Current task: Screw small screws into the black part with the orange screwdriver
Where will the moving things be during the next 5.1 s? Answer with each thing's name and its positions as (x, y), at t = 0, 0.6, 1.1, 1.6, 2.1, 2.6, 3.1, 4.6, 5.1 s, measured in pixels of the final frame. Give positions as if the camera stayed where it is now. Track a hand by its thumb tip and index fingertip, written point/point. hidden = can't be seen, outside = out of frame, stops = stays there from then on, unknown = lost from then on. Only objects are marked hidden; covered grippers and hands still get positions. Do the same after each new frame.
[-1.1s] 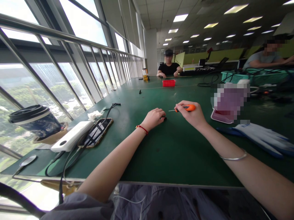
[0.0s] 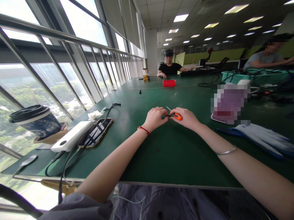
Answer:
orange screwdriver: (175, 115) (180, 113) (180, 114) (180, 114) (180, 114) (180, 114) (181, 111) (181, 106) (181, 110)
small black part: (166, 116) (163, 118) (126, 115) (124, 114) (124, 114) (124, 114) (128, 114) (169, 120) (169, 120)
left hand: (167, 117)/(166, 117) (163, 120)/(164, 120) (125, 111)/(123, 111) (123, 112)/(121, 112) (124, 113)/(122, 113) (124, 112)/(122, 113) (128, 113)/(126, 114) (169, 122)/(168, 121) (169, 122)/(168, 121)
right hand: (172, 118)/(171, 116) (177, 117)/(176, 115) (178, 117)/(175, 116) (178, 118)/(175, 116) (178, 118)/(175, 116) (178, 117)/(175, 116) (176, 114)/(176, 110) (175, 108)/(180, 109) (174, 107)/(179, 111)

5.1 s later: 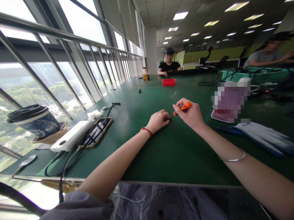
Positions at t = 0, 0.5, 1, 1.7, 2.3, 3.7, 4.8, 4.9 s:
small black part: (169, 119) (168, 118) (167, 118) (163, 116) stops
left hand: (169, 121)/(168, 121) (168, 121)/(167, 120) (167, 121)/(167, 120) (163, 119)/(162, 118) stops
right hand: (175, 106)/(179, 110) (177, 104)/(182, 100) (178, 104)/(183, 98) (178, 101)/(181, 104) (178, 105)/(181, 101) (176, 104)/(179, 103) (174, 108)/(177, 99) (174, 108)/(179, 98)

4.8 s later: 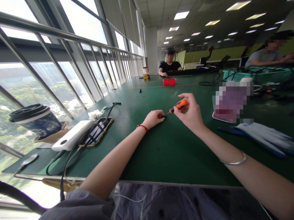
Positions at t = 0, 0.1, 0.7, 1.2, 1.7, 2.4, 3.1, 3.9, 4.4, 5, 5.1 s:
orange screwdriver: (178, 106) (179, 107) (180, 111) (179, 111) (179, 111) (177, 107) (178, 113) (179, 112) (179, 110) (180, 109) (178, 105)
right hand: (175, 108)/(178, 99) (175, 108)/(179, 98) (174, 106)/(178, 106) (173, 107)/(176, 109) (174, 107)/(176, 108) (175, 110)/(176, 99) (173, 111)/(175, 98) (175, 107)/(175, 105) (176, 108)/(176, 106) (176, 106)/(178, 105) (177, 108)/(179, 100)

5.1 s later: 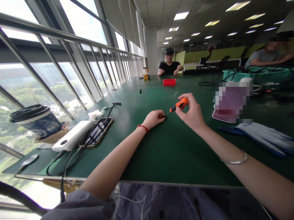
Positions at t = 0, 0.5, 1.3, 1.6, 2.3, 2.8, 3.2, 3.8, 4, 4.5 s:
orange screwdriver: (178, 106) (178, 108) (180, 110) (180, 111) (178, 107) (180, 112) stops
right hand: (177, 109)/(179, 101) (179, 107)/(179, 105) (178, 106)/(178, 108) (176, 105)/(177, 111) (176, 108)/(178, 99) (176, 108)/(177, 112) (177, 108)/(178, 112) (177, 108)/(178, 112) (176, 107)/(177, 110) (174, 109)/(175, 106)

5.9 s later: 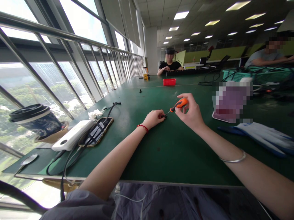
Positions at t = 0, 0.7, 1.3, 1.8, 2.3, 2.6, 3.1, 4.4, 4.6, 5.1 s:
right hand: (175, 109)/(178, 99) (173, 108)/(175, 108) (174, 109)/(175, 106) (174, 109)/(174, 107) (175, 109)/(175, 102) (173, 107)/(175, 109) (172, 109)/(174, 109) (174, 107)/(175, 102) (174, 109)/(173, 108) (174, 109)/(176, 106)

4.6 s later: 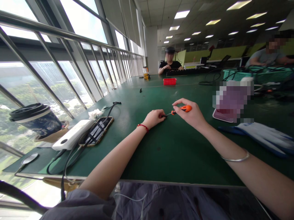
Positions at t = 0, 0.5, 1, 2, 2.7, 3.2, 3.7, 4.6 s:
right hand: (174, 108)/(174, 107) (174, 108)/(176, 106) (177, 106)/(180, 105) (177, 108)/(177, 105) (177, 109)/(176, 103) (176, 109)/(175, 107) (175, 109)/(175, 103) (174, 109)/(174, 103)

